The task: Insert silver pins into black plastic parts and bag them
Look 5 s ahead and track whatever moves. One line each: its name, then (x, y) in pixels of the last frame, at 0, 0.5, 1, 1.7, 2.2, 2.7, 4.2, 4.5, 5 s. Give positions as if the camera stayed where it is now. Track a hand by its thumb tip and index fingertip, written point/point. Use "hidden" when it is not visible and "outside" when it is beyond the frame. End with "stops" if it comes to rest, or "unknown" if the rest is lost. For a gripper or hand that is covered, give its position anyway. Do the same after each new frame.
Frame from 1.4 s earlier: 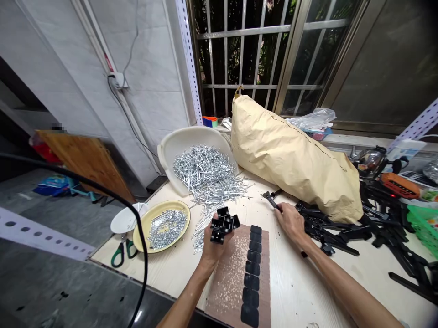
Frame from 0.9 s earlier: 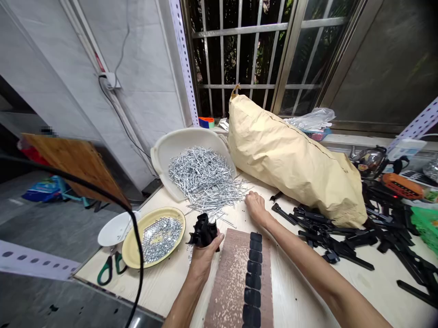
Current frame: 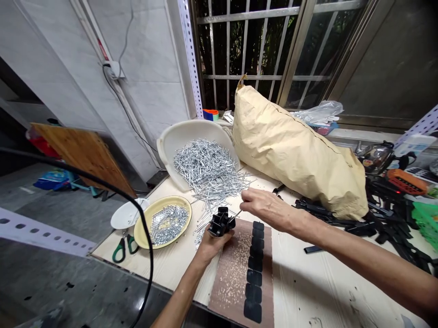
bunch of black plastic parts: (221, 222) (216, 229) (213, 221) (227, 240) (209, 234) (201, 221) (193, 221) (204, 221) (215, 222)
silver pin: hidden hidden hidden hidden hidden hidden hidden (232, 193) (209, 216)
left hand: (235, 231)/(231, 226) (232, 228)/(228, 223) (229, 228)/(225, 220) (239, 249)/(236, 237) (225, 239)/(221, 231) (218, 229)/(216, 225) (214, 227)/(209, 221) (218, 228)/(214, 219) (222, 230)/(219, 217)
right hand: (246, 208)/(250, 217) (235, 210)/(240, 211) unknown

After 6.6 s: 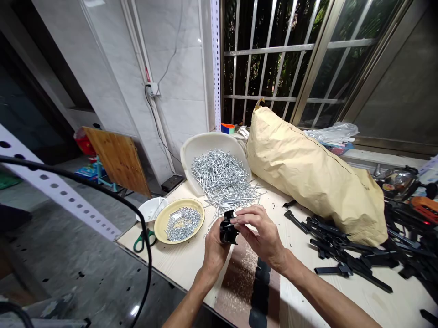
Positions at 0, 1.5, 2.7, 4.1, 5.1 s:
bunch of black plastic parts: (229, 229) (212, 221) (223, 226) (233, 204) (249, 203)
left hand: (232, 230)/(232, 225) (230, 228)/(225, 231) (239, 237)/(235, 232) (235, 205)/(239, 206) (252, 215)/(250, 209)
right hand: (239, 224)/(237, 222) (255, 216)/(254, 216) (238, 198)/(242, 183) (240, 210)/(231, 206) (245, 205)/(246, 204)

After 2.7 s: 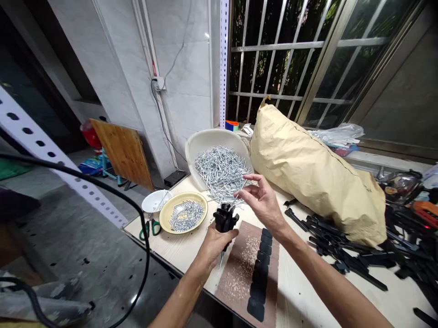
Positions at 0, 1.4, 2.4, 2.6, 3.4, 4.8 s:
bunch of black plastic parts: (225, 220) (236, 199) (251, 198) (262, 195) (272, 203) (279, 191)
left hand: (240, 230)/(236, 226) (238, 200)/(241, 201) (253, 210)/(251, 205) (242, 198)/(239, 201) (234, 198)/(228, 213) (280, 201)/(278, 190)
right hand: (242, 192)/(245, 179) (242, 205)/(233, 201) (247, 201)/(248, 200) (253, 199)/(254, 197) (260, 205)/(263, 204) (284, 204)/(276, 200)

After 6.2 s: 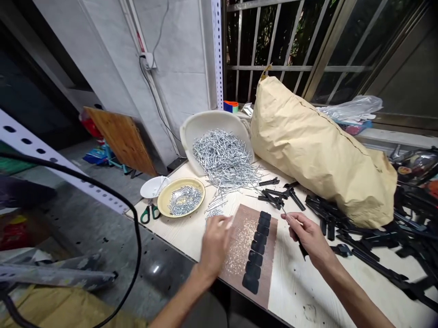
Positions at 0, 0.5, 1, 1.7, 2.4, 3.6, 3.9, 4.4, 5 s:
black plastic part with silver pin: (298, 239) (284, 246) (258, 244) (269, 242) (273, 244) (280, 247) (288, 250) (299, 256) (300, 257)
left hand: (233, 230)/(237, 218) (206, 226)/(209, 228) (223, 228)/(224, 229) (235, 227)/(235, 228) (238, 227)/(239, 226) (246, 231)/(249, 231) (254, 229)/(256, 228) (245, 227)/(243, 219) (243, 227)/(242, 218)
right hand: (285, 218)/(280, 217) (272, 234)/(267, 225) (241, 237)/(232, 230) (248, 235)/(242, 232) (251, 234)/(248, 234) (259, 238)/(255, 235) (271, 238)/(266, 235) (274, 245)/(271, 249) (277, 239)/(274, 249)

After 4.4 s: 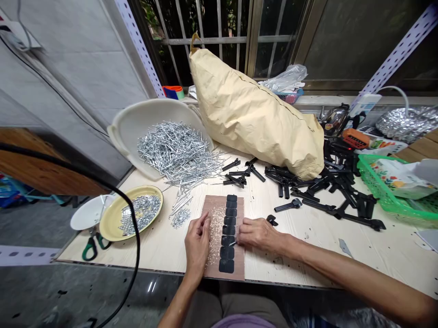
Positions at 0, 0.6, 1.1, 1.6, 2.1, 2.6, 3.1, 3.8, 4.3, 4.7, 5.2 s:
black plastic part with silver pin: (259, 228) (259, 230) (258, 231) (287, 230) stops
black plastic part with silver pin: hidden hidden hidden hidden (238, 182) (243, 195) (230, 217) (229, 224) (232, 219) (234, 223) (234, 227)
left hand: (209, 221)/(208, 213) (208, 221)/(206, 213) (207, 221)/(206, 213) (209, 222)/(209, 214) (179, 230)/(182, 225) (179, 228)/(180, 227) (175, 223)/(176, 225) (192, 221)/(193, 217) (196, 222)/(197, 219) (198, 222)/(200, 219) (200, 222)/(201, 219)
right hand: (239, 226)/(238, 230) (240, 220)/(241, 229) (240, 229)/(240, 235) (248, 197)/(249, 198) (230, 176)/(229, 176) (234, 193)/(233, 192) (220, 216)/(214, 214) (208, 223)/(207, 221) (214, 220)/(214, 223) (212, 223)/(214, 225) (211, 225)/(213, 225)

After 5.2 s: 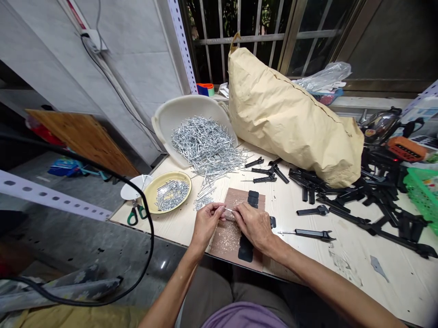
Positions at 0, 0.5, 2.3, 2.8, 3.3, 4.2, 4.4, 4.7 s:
black plastic part with silver pin: (257, 219) (259, 220) (285, 198) (292, 212) (329, 236) (323, 258) stops
black plastic part with silver pin: hidden hidden hidden hidden hidden (273, 182) (275, 190) (268, 194)
left hand: (226, 207)/(226, 206) (228, 209)/(228, 208) (231, 208)/(225, 197) (232, 208)/(226, 197) (232, 208)/(226, 196) (213, 193)/(214, 194) (212, 190)/(213, 193) (215, 189)/(216, 192)
right hand: (236, 212)/(237, 214) (237, 213)/(239, 215) (261, 198)/(263, 203) (264, 213)/(265, 216) (296, 228)/(296, 228) (267, 180)/(264, 180) (267, 187)/(265, 187) (260, 190)/(256, 190)

